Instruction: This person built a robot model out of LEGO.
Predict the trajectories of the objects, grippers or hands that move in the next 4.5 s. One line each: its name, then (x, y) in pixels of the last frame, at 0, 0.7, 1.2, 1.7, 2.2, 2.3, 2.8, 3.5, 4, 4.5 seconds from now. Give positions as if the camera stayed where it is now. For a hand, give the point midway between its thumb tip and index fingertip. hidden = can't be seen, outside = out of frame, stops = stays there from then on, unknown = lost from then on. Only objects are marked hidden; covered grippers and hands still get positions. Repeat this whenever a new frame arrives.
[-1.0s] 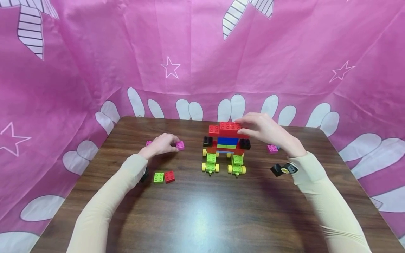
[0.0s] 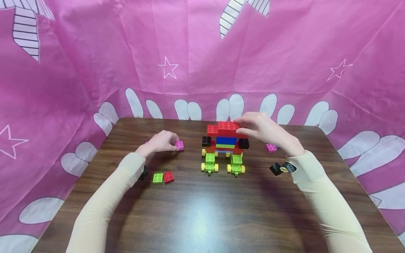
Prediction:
pink 2x2 LEGO brick: (179, 145) (184, 135) (190, 124) (200, 124) (205, 125) (205, 125) stops
left hand: (181, 147) (186, 136) (193, 125) (202, 124) (207, 126) (207, 125) (208, 126) (211, 127) stops

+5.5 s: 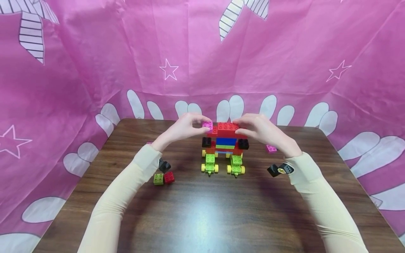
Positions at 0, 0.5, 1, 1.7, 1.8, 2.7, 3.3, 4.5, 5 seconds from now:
pink 2x2 LEGO brick: (149, 144) (149, 144) (149, 144) (149, 144) (149, 144) (150, 145) (151, 144) (178, 123) (188, 120)
left hand: (214, 127) (215, 126) (214, 126) (196, 125) (188, 126) (151, 146) (153, 145) (181, 125) (191, 121)

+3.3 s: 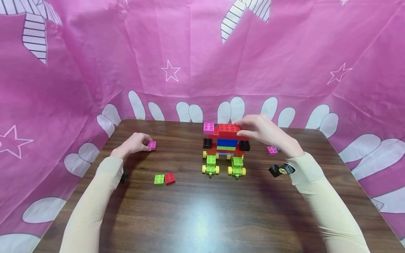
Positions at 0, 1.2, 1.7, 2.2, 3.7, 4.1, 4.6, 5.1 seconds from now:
pink 2x2 LEGO brick: (152, 145) (180, 125) (190, 122) (198, 122) (203, 123) stops
left hand: (153, 147) (182, 127) (193, 123) (201, 122) (206, 125) stops
right hand: (240, 130) (240, 130) (240, 129) (229, 127) (215, 129) stops

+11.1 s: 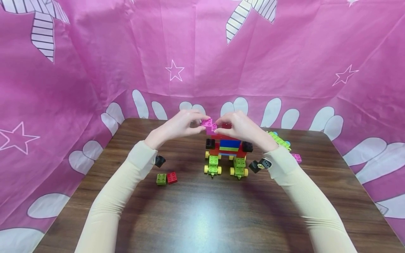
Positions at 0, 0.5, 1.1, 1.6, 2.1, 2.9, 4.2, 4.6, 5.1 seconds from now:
right hand: (218, 130) (218, 131) (218, 131) (218, 131) (218, 131) (219, 131) (249, 115) (286, 128) (302, 151)

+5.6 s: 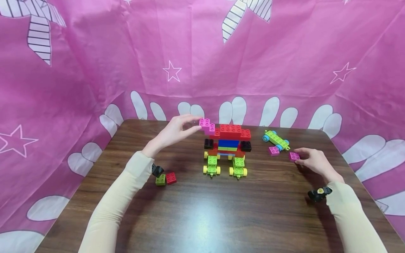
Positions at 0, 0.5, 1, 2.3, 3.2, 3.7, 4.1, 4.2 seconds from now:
pink 2x2 LEGO brick: (294, 157) (295, 153) (284, 141) (258, 128) (251, 130) stops
right hand: (301, 157) (302, 154) (292, 141) (264, 129) (256, 130) stops

